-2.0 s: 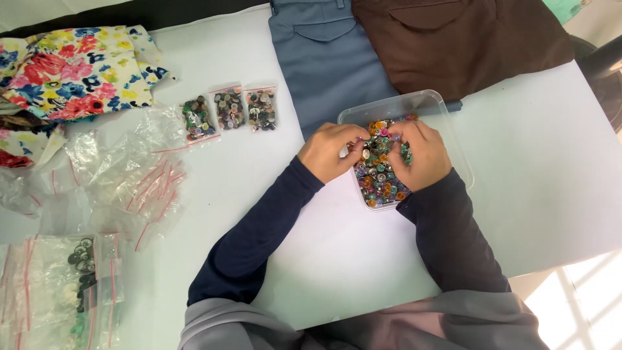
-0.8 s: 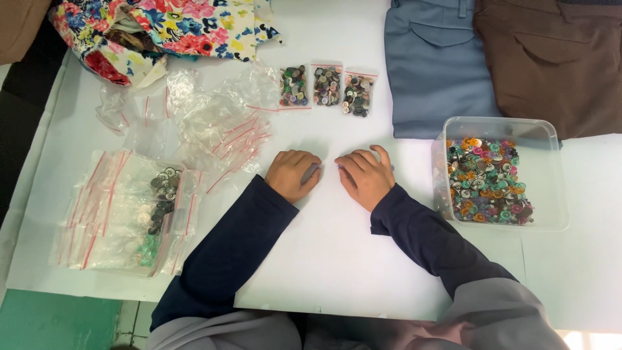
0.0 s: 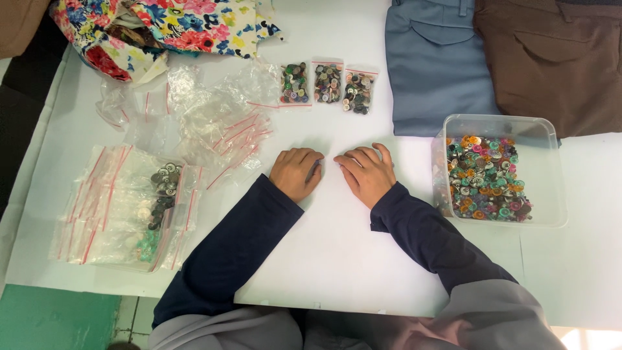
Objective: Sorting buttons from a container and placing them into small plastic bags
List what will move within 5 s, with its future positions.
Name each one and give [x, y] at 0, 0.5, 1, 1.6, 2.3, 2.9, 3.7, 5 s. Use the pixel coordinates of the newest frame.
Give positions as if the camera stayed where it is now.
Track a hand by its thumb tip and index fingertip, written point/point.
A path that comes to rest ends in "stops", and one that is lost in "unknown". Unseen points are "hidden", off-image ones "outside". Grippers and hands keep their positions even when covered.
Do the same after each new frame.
translucent purple button: [320, 162] [320, 162] [330, 161] [342, 159] stops
translucent purple button: [340, 165] [340, 165] [353, 165] [368, 163] stops
translucent purple button: hidden hidden hidden hidden hidden [411, 167] [363, 175] [364, 172]
translucent purple button: hidden hidden hidden hidden [487, 178] [443, 177] [390, 176] [394, 173]
left hand: [319, 167]/[320, 158] [320, 168]/[320, 158] [400, 189]/[402, 178] [454, 174]/[450, 179] [472, 170]/[480, 168] [413, 172]/[419, 165] [363, 180]/[365, 170] [461, 203]/[458, 203]
right hand: [342, 166]/[338, 160] [340, 168]/[338, 159] [411, 207]/[407, 201] [475, 203]/[476, 194] [500, 183]/[494, 168] [512, 175]/[510, 166] [393, 180]/[393, 168] [504, 183]/[503, 176]

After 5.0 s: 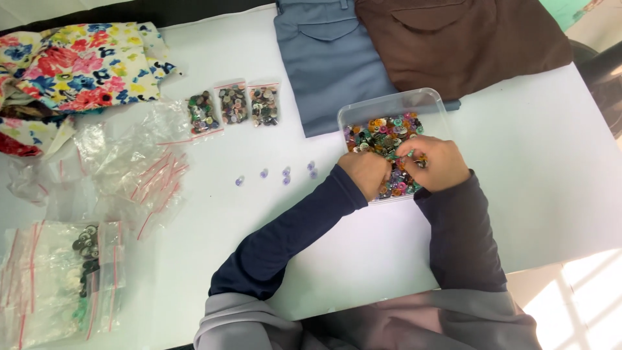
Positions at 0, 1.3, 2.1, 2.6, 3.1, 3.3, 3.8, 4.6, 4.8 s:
translucent purple button: hidden hidden [327, 156] [273, 179] [233, 196] [234, 196] [238, 194] [242, 192] [242, 192]
translucent purple button: hidden hidden hidden [283, 186] [283, 185] [280, 185] [273, 186] [263, 186] [263, 186]
left hand: [379, 184]/[376, 186] [373, 165]/[370, 169] [325, 163]/[329, 151] [232, 204]/[231, 197] [237, 202]/[234, 179] [238, 200]/[240, 181] [240, 202]/[241, 182] [382, 182]/[378, 172] [378, 195]/[371, 180]
right hand: [404, 158]/[399, 151] [387, 183]/[387, 174] [368, 156]/[368, 146] [257, 193]/[255, 190] [249, 193]/[238, 182] [250, 193]/[242, 185] [251, 196]/[244, 183] [407, 180]/[402, 168] [394, 191]/[395, 172]

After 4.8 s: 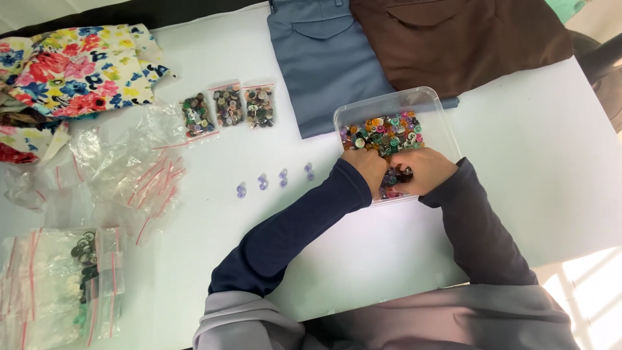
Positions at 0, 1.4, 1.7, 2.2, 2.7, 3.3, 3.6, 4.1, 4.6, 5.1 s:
translucent purple button: hidden hidden hidden [367, 160] [191, 198] [205, 207] [203, 205] [197, 211] stops
translucent purple button: hidden hidden [391, 162] [377, 155] [249, 195] [223, 196] stops
left hand: [377, 194]/[370, 179] [372, 169]/[370, 176] [379, 172]/[378, 158] [370, 165]/[368, 154] [196, 202]/[189, 192] [211, 210]/[208, 201] [210, 213]/[204, 197] [154, 244]/[139, 233] [165, 242]/[159, 232] [183, 268]/[173, 257]
right hand: [393, 190]/[394, 170] [386, 178]/[391, 171] [390, 171]/[394, 154] [377, 162]/[378, 151] [243, 208]/[232, 199] [215, 203]/[196, 190] [212, 205]/[194, 193] [159, 234]/[132, 222] [165, 233]/[141, 214] [183, 250]/[169, 227]

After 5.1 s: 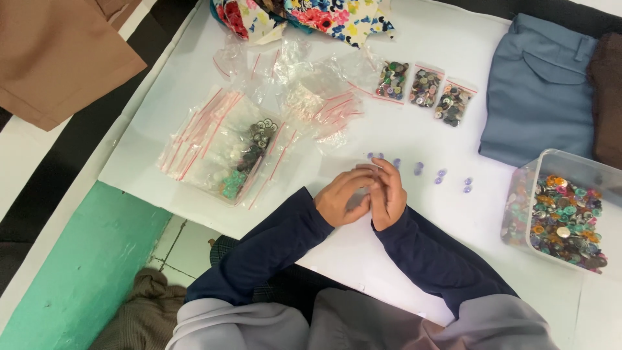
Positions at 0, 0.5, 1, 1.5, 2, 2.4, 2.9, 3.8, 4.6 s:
small clear zip bag: [358, 194] [398, 166] [373, 171] [382, 169] [379, 169] [372, 170] [370, 164] [357, 132] [371, 140]
left hand: [371, 193]/[374, 180] [415, 161]/[414, 143] [395, 155]/[392, 163] [398, 152]/[399, 161] [398, 153]/[403, 173] [394, 148]/[397, 175] [388, 144]/[393, 171] [351, 103]/[382, 116] [365, 116]/[393, 126]
right hand: [378, 180]/[377, 154] [416, 164]/[411, 165] [398, 168]/[408, 164] [407, 161]/[411, 162] [404, 169]/[403, 172] [395, 166]/[398, 165] [396, 165]/[393, 165] [412, 143]/[408, 136] [400, 167]/[395, 155]

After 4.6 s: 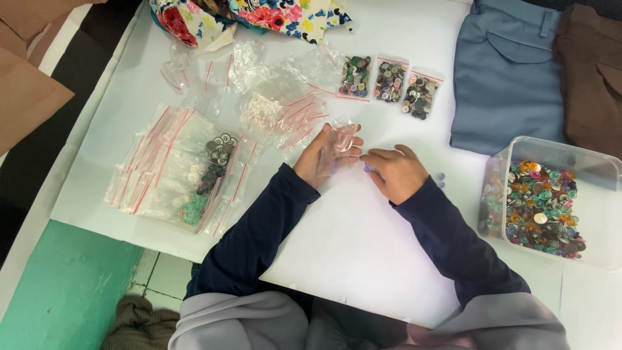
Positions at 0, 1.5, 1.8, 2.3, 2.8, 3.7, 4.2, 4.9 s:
small clear zip bag: [336, 148] [353, 165] [361, 175] [361, 155] [395, 163] [382, 151] [393, 175] [408, 157]
translucent purple button: hidden [393, 156] [379, 162] hidden hidden hidden hidden hidden
translucent purple button: [440, 176] [440, 176] [440, 176] [422, 171] [510, 171] hidden hidden hidden
left hand: [326, 123]/[357, 129] [349, 143]/[378, 151] [360, 160]/[384, 166] [353, 132]/[384, 139] [394, 141]/[419, 159] [374, 126]/[405, 135] [396, 159]/[415, 174] [399, 140]/[409, 142]
right hand: [370, 172]/[363, 159] [389, 160]/[386, 153] [384, 165]/[379, 155] [413, 178]/[411, 161] [443, 174]/[441, 170] [439, 182]/[433, 178] [424, 169]/[419, 160] [407, 163]/[408, 158]

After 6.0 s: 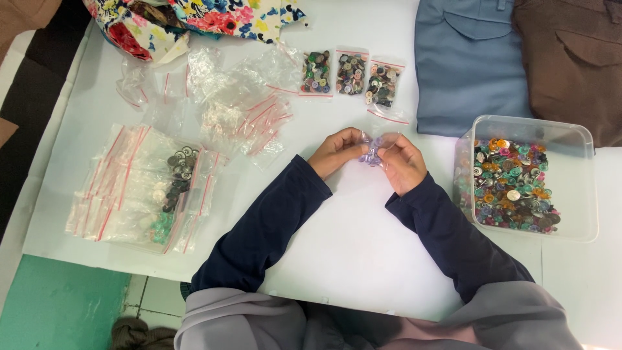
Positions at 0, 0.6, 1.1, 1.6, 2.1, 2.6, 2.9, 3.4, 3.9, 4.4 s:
small clear zip bag: [379, 138] [375, 136] [383, 130] [392, 133] [395, 127] [393, 132] [391, 139] [388, 142] [388, 132] [383, 130]
left hand: [369, 147]/[368, 144] [374, 163]/[371, 146] [372, 161]/[369, 143] [372, 156]/[370, 143] [366, 150]/[369, 143] [377, 165]/[374, 148] [373, 166]/[372, 150] [370, 163]/[371, 150] [367, 155]/[368, 144] [370, 148]/[369, 148]
right hand: [377, 151]/[377, 140] [376, 153]/[378, 144] [378, 153]/[381, 141] [380, 152]/[385, 141] [385, 151]/[390, 134] [379, 153]/[383, 141] [376, 156]/[379, 144] [376, 154]/[379, 141] [379, 147]/[385, 133] [377, 151]/[383, 139]

